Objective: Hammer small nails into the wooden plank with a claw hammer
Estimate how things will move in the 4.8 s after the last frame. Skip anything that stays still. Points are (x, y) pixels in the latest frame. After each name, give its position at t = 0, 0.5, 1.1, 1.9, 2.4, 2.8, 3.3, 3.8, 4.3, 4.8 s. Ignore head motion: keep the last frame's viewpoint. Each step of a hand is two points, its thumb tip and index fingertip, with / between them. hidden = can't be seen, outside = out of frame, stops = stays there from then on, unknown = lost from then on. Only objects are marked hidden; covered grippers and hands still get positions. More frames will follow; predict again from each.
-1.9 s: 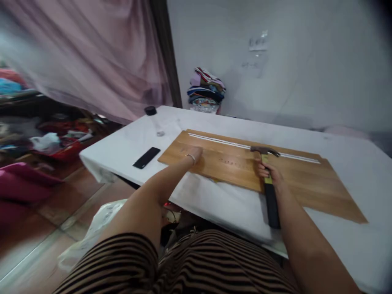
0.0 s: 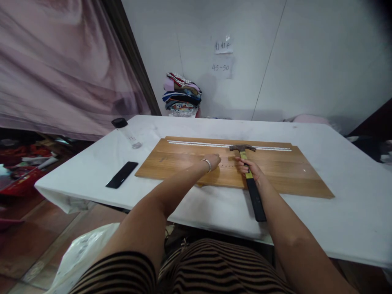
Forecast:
claw hammer with yellow and black handle: (251, 180) (251, 180) (251, 180) (251, 180) (253, 180) (252, 181) (251, 181) (244, 195) (237, 200) (236, 199)
left hand: (215, 164)/(217, 164) (218, 164)/(219, 162) (217, 164)/(219, 166) (221, 156)/(223, 156) unknown
right hand: (239, 161)/(238, 158) (239, 161)/(237, 158) (239, 161)/(238, 158) (239, 161)/(238, 160) (240, 160)/(239, 159) (241, 161)/(239, 158) (240, 159)/(239, 158) (227, 169)/(231, 168) (222, 174)/(223, 164) (220, 173)/(222, 165)

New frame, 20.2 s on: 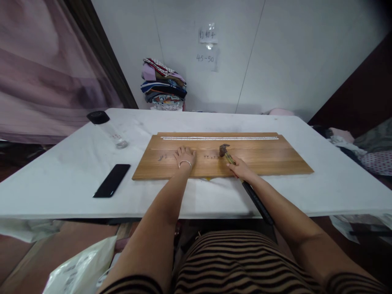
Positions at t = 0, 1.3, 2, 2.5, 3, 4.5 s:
left hand: (193, 151)/(189, 150) (212, 149)/(213, 157) (212, 151)/(216, 159) (217, 151)/(219, 159) stops

